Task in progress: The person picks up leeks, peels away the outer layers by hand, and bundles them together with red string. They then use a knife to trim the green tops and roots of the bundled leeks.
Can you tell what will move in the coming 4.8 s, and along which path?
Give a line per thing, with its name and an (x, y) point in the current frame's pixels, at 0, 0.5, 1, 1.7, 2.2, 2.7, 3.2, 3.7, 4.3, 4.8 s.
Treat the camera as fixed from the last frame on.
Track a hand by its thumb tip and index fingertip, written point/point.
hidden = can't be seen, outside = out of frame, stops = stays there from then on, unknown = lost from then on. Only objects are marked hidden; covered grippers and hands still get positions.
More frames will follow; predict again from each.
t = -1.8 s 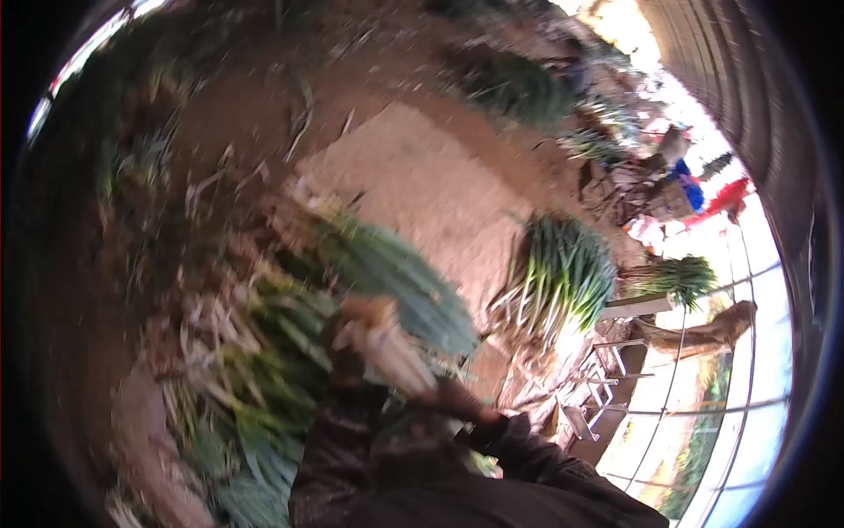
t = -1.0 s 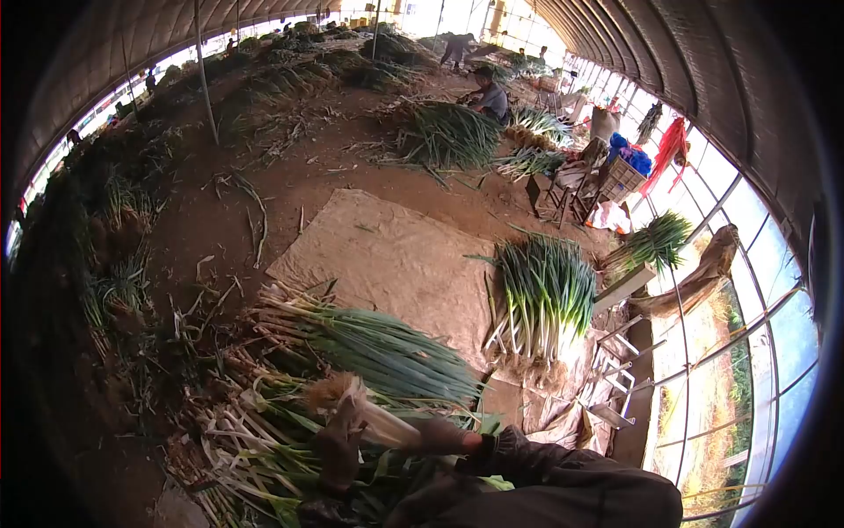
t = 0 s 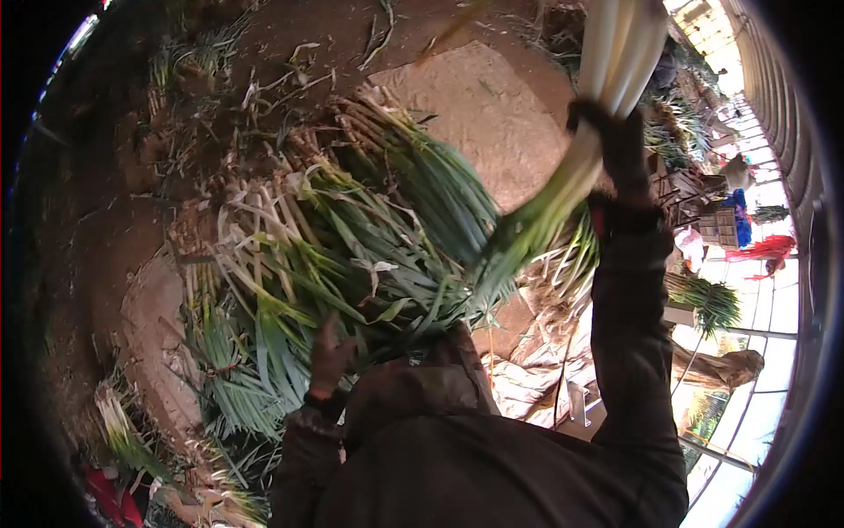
bunch of leeks: (583, 152) (358, 71) (357, 272) (374, 250) (394, 252) (399, 257) (451, 249) (523, 236) (640, 228) (580, 241)
left hand: (351, 339)/(336, 315) (278, 315)/(331, 289) (385, 357)/(372, 334) (399, 331)/(398, 330) (377, 236)/(382, 232) (403, 275)/(408, 276) (450, 259)/(454, 256) (492, 206)/(489, 207) (610, 208)/(611, 205) (409, 304)/(398, 298)
right hand: (576, 104)/(578, 99) (332, 105)/(324, 81) (377, 314)/(355, 307) (400, 324)/(387, 324) (431, 333)/(432, 299) (470, 349)/(464, 302) (510, 334)/(505, 299) (560, 295)/(554, 268) (613, 284)/(635, 277) (508, 294)/(508, 292)

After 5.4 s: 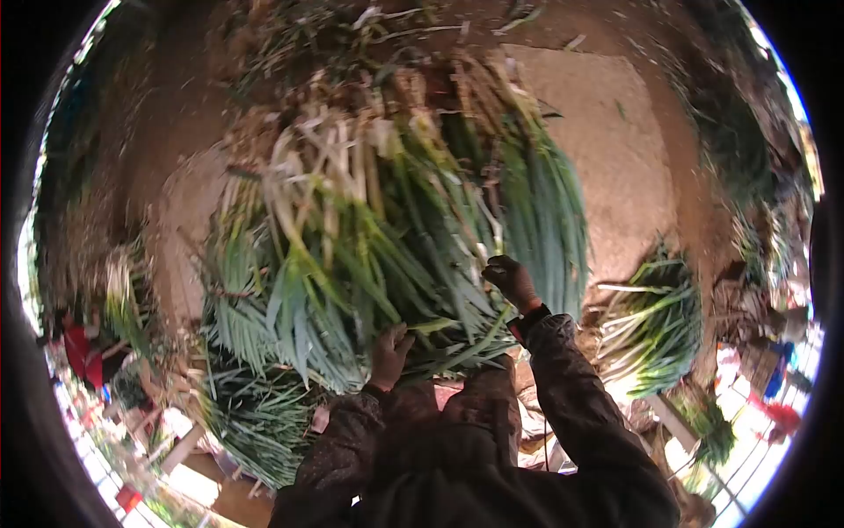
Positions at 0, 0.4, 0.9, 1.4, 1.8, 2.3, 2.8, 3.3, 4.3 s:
bunch of leeks: hidden (364, 218) (409, 147) (367, 211) (372, 212) (437, 145) (383, 230) (414, 231) (618, 362)
left hand: (410, 337)/(403, 326) (365, 261)/(348, 246) (331, 252)/(331, 250) (304, 243)/(286, 243) (307, 245)/(290, 238) (262, 212)/(263, 210) (392, 267)/(368, 241) (431, 271)/(419, 249) (337, 150)/(300, 126)
right hand: (483, 272)/(486, 264) (366, 226)/(376, 208) (399, 160)/(408, 157) (360, 227)/(379, 220) (357, 232)/(371, 219) (441, 151)/(446, 151) (380, 237)/(385, 233) (412, 244)/(416, 240) (586, 436)/(604, 402)

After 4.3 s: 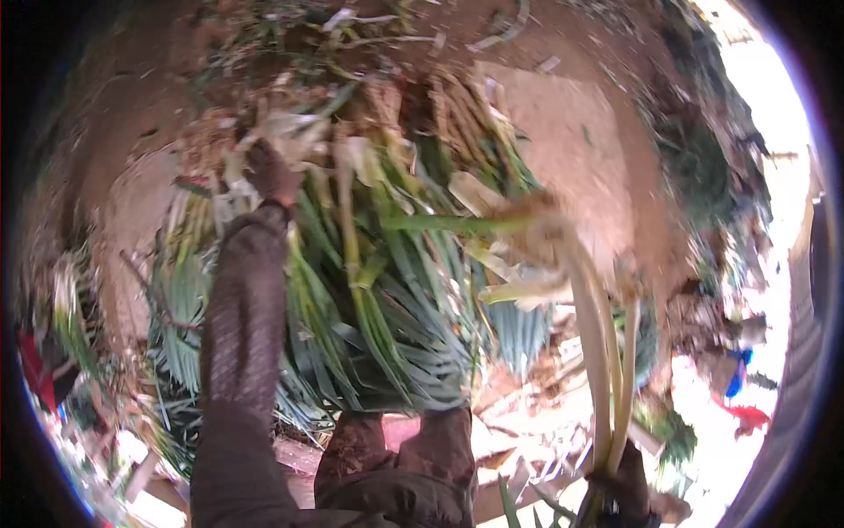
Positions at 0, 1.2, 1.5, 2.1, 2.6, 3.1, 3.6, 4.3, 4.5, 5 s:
bunch of leeks: (611, 409) outside outside (485, 489) (480, 492) (465, 496) (470, 489) (487, 478) (518, 459) (493, 439)
left hand: (302, 171)/(261, 139) (373, 255)/(367, 237) (193, 177)/(187, 161) (434, 408)/(442, 384) (187, 234)/(192, 218) (360, 406)/(348, 374) (231, 261)/(240, 241) (286, 389)/(286, 376) (279, 453)/(286, 439) (432, 185)/(497, 127)
right hand: (586, 479)/(597, 445) outside outside (499, 511)/(511, 496) (505, 527)/(515, 514) (497, 523)/(507, 511) (501, 517)/(509, 507) (508, 511)/(517, 499) (504, 497)/(520, 485) (485, 490)/(509, 471)

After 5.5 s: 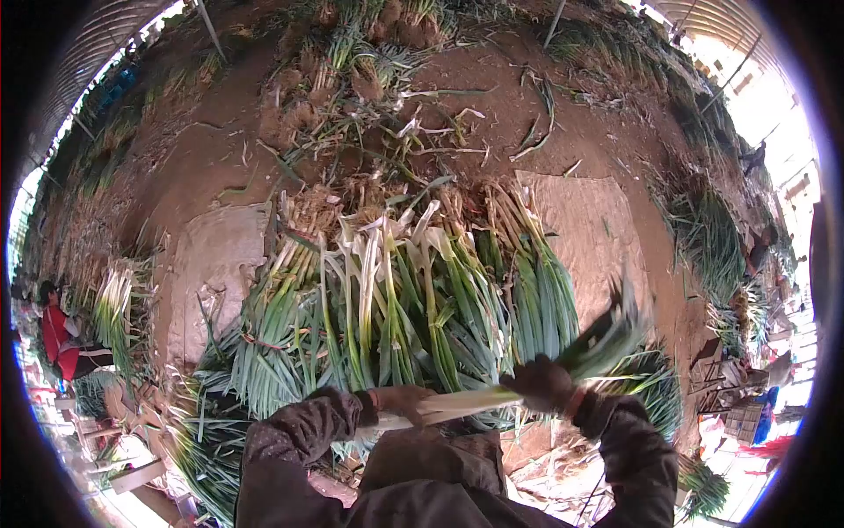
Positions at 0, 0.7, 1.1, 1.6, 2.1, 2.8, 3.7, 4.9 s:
bunch of leeks: (494, 396) (422, 322) (419, 325) (428, 329) (440, 330) (482, 361) (655, 399) hidden
left hand: (424, 430)/(443, 400) (428, 368)/(424, 368) (417, 381)/(419, 384) (428, 403)/(432, 407) (448, 387)/(447, 387) (455, 324)/(469, 319) (553, 351)/(547, 343) (373, 329)/(364, 319)
right hand: (518, 394)/(510, 382) (424, 377)/(428, 371) (434, 380)/(435, 373) (433, 375)/(433, 379) (447, 403)/(440, 404) (544, 443)/(552, 415) (603, 458)/(607, 462) (395, 298)/(402, 293)

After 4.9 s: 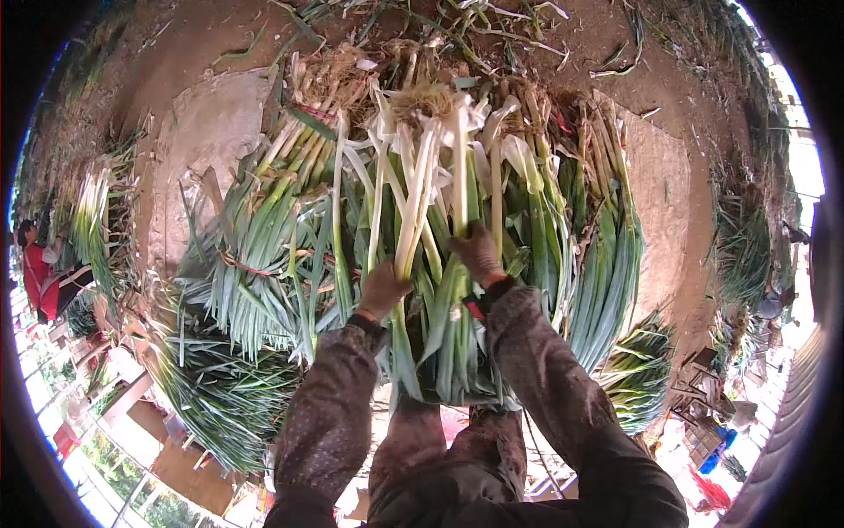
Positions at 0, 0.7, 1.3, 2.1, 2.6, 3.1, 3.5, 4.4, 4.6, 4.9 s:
bunch of leeks: (409, 251) (427, 259) (434, 271) (542, 259) (611, 333) (655, 360) (613, 437) (654, 487) (642, 480) (622, 493)
left hand: (411, 283)/(398, 263) (424, 270)/(419, 272) (428, 280)/(431, 277) (544, 293)/(538, 275) (596, 389)/(592, 371) (642, 370)/(665, 341) (544, 201)/(525, 162) (635, 460)/(676, 367) (634, 417)/(667, 365) (630, 240)/(623, 213)
right hand: (450, 239)/(461, 231) (487, 244)/(503, 236) (494, 294)/(491, 278) (605, 287)/(611, 269) (611, 359)/(607, 324) (638, 414)/(650, 390) (611, 475)/(624, 456) (612, 526)/(610, 504) (606, 525)/(602, 504) outside/(587, 518)

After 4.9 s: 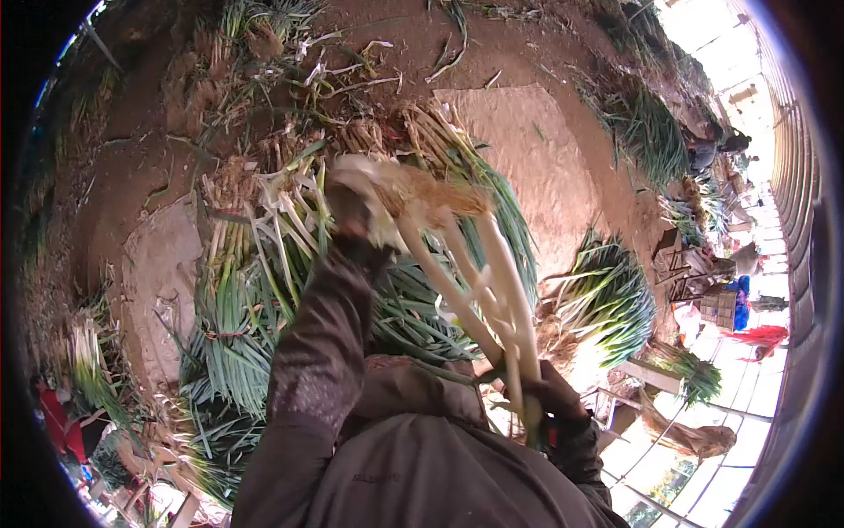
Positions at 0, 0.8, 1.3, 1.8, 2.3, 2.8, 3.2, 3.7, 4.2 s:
bunch of leeks: (512, 330) (521, 300) (530, 335) (554, 337) (531, 332) (489, 314) (512, 320) (484, 297) (493, 312)
left hand: (380, 174)/(372, 164) (498, 338)/(495, 306) (309, 128)/(303, 116) (372, 285)/(379, 272) (525, 276)/(539, 226) (478, 255)/(476, 257) (338, 107)/(334, 90) (474, 272)/(463, 277) (283, 183)/(274, 182)
right hand: (523, 390)/(509, 372) (513, 336)/(508, 324) (528, 368)/(523, 354) (547, 359)/(538, 350) (516, 360)/(514, 349) (486, 351)/(488, 334) (511, 356)/(508, 345) (482, 336)/(478, 324) (497, 349)/(498, 334)

